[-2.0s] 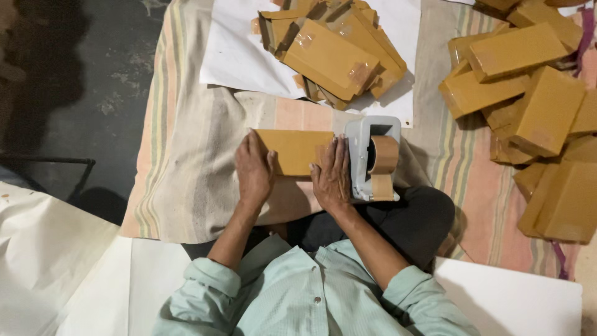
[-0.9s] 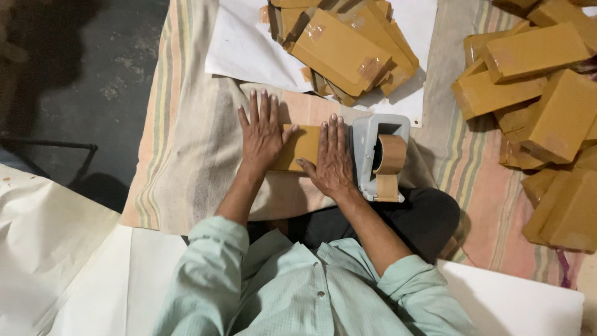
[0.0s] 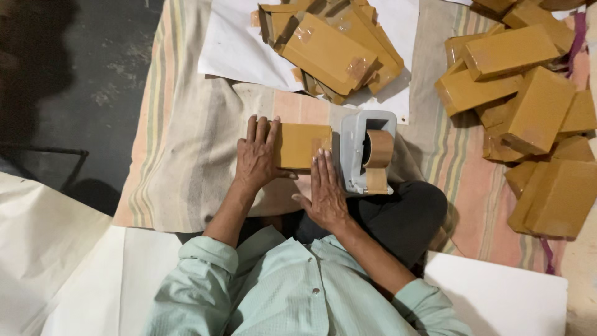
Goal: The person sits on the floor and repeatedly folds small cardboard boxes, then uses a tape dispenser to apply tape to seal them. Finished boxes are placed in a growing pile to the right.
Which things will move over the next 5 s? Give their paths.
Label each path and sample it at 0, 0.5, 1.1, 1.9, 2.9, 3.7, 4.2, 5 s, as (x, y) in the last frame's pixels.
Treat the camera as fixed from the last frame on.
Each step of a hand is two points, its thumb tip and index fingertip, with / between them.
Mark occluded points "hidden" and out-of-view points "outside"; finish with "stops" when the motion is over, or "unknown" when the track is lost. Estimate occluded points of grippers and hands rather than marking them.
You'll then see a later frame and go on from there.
left hand: (293, 183)/(276, 120) (292, 184)/(275, 121) (293, 182)/(276, 122) (293, 174)/(285, 122) (259, 138)/(246, 154) (293, 134)/(265, 101) (291, 177)/(265, 143) (274, 181)/(267, 123)
right hand: (294, 196)/(317, 158) (301, 174)/(329, 144) (328, 144)/(332, 126) (286, 174)/(318, 127) (304, 132)/(327, 115) (297, 139)/(321, 111) (299, 140)/(322, 111) (297, 177)/(321, 137)

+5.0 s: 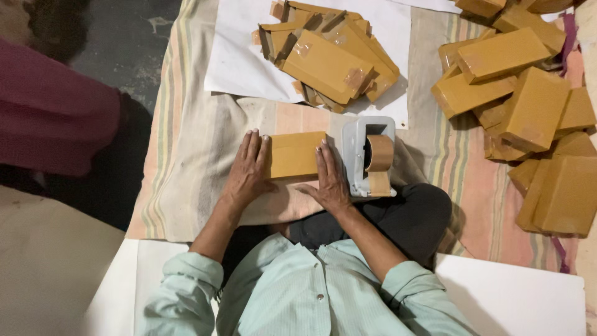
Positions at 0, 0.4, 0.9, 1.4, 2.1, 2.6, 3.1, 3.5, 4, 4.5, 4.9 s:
brown cardboard box: (293, 155) (293, 156) (293, 154) (287, 153) (286, 148) (286, 150) (282, 158) (385, 86) (591, 96) stops
left hand: (275, 193)/(265, 137) (268, 170)/(260, 138) (293, 160)/(269, 132) (311, 199)/(302, 160) (292, 181)/(291, 153) (290, 177)/(299, 153) (301, 207)/(305, 185) (293, 224)/(295, 213) (294, 222)/(297, 215) (290, 217)/(294, 215) (289, 216)/(290, 213)
right hand: (298, 188)/(318, 147) (313, 168)/(333, 136) (309, 151)/(323, 129) (309, 153)/(323, 128) (299, 186)/(320, 150) (306, 177)/(314, 127) (301, 174)/(306, 130) (381, 146)/(439, 100) (482, 120)/(537, 101) (384, 94)/(388, 83) (400, 97)/(400, 93)

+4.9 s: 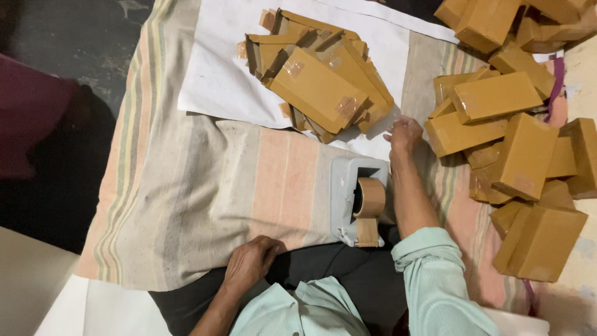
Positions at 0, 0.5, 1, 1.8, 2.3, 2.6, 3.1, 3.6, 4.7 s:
brown cardboard box: (361, 79) (358, 80) (429, 62) (263, 261) (265, 306) (269, 312) (288, 318) (295, 322) outside
left hand: (274, 250)/(274, 246) (275, 250)/(276, 245) (277, 247)/(277, 240) (257, 202)/(256, 179) (252, 217)/(239, 181) (253, 213)/(247, 185) (251, 210)/(263, 196) (259, 210)/(259, 189) (333, 245)/(354, 224)
right hand: (397, 121)/(397, 116) (383, 113)/(404, 111) (437, 78)/(450, 73) (331, 221)/(326, 198) (287, 217)/(298, 182) (287, 225)/(295, 187) (309, 203)/(311, 181) (304, 203)/(298, 198) (372, 212)/(372, 222)

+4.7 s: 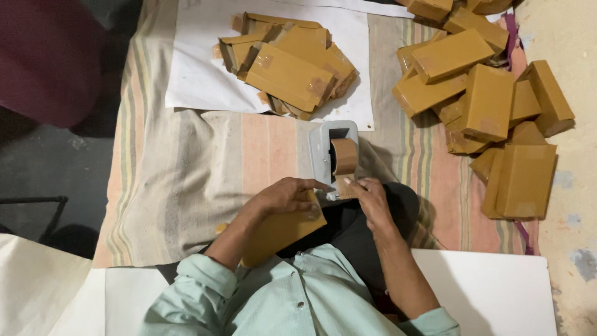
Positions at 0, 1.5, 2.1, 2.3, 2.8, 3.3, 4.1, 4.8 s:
brown cardboard box: (278, 231) (270, 222) (270, 227) (257, 215) (249, 215) (247, 218) (239, 217) (252, 239)
strip of brown tape: (346, 187) (345, 220) (327, 218) (327, 217) (287, 205) (263, 210) (248, 204) (249, 210)
left hand: (312, 208)/(328, 188) (302, 209)/(328, 186) (304, 207)/(325, 178) (293, 202)/(286, 157) (263, 222)/(233, 197) (262, 224)/(240, 208) (237, 221)/(235, 192) (234, 223)/(237, 197)
right hand: (347, 180)/(350, 191) (346, 220)/(343, 227) (326, 220)/(332, 228) (329, 217)/(325, 221) (295, 208)/(285, 213) (274, 213)/(273, 224) (255, 233)/(256, 233) (272, 175)/(244, 182)

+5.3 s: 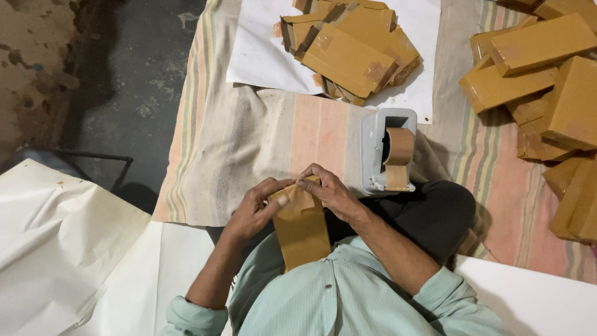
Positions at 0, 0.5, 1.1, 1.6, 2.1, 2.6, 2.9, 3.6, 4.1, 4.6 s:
brown cardboard box: (300, 225) (297, 223) (293, 223) (272, 171) (306, 171) (316, 186) (320, 203) (331, 206) (329, 210) (326, 217)
left hand: (286, 202)/(292, 181) (289, 200)/(290, 182) (288, 192)/(280, 178) (237, 153)/(229, 153) (316, 210)/(281, 152) (312, 207)/(312, 182) (319, 194)/(300, 156) (337, 191)/(315, 160) (318, 164)/(309, 169) (323, 175)/(318, 171)
right hand: (300, 181)/(301, 182) (293, 196)/(298, 181) (299, 222)/(295, 195) (329, 203)/(325, 172) (322, 190)/(320, 176) (334, 178)/(353, 158) (332, 170)/(340, 163) (346, 153)/(343, 160) (339, 163)/(336, 163) (337, 171)/(326, 173)

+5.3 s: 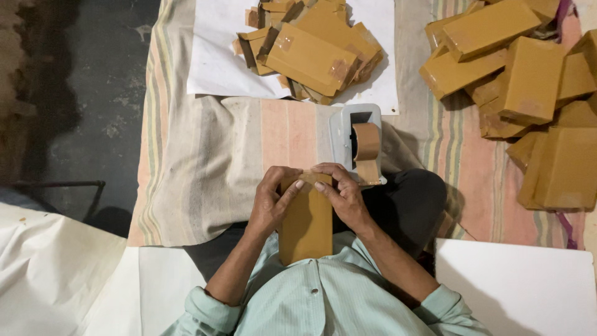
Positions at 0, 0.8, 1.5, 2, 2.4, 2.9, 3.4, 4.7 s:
brown cardboard box: (305, 218) (286, 180) (279, 151) (283, 154) (285, 154) (286, 161) stops
left hand: (301, 184)/(299, 175) (283, 174)/(271, 138) (253, 159)/(235, 142) (275, 160)/(250, 134) (277, 150)/(260, 131) (282, 156)/(274, 135) (292, 142)/(279, 142) (285, 131)/(276, 139)
right hand: (318, 185)/(314, 173) (318, 167)/(327, 153) (307, 144)/(322, 121) (284, 163)/(307, 131) (291, 153)/(310, 130) (303, 153)/(310, 131) (301, 152)/(307, 136) (302, 147)/(306, 137)

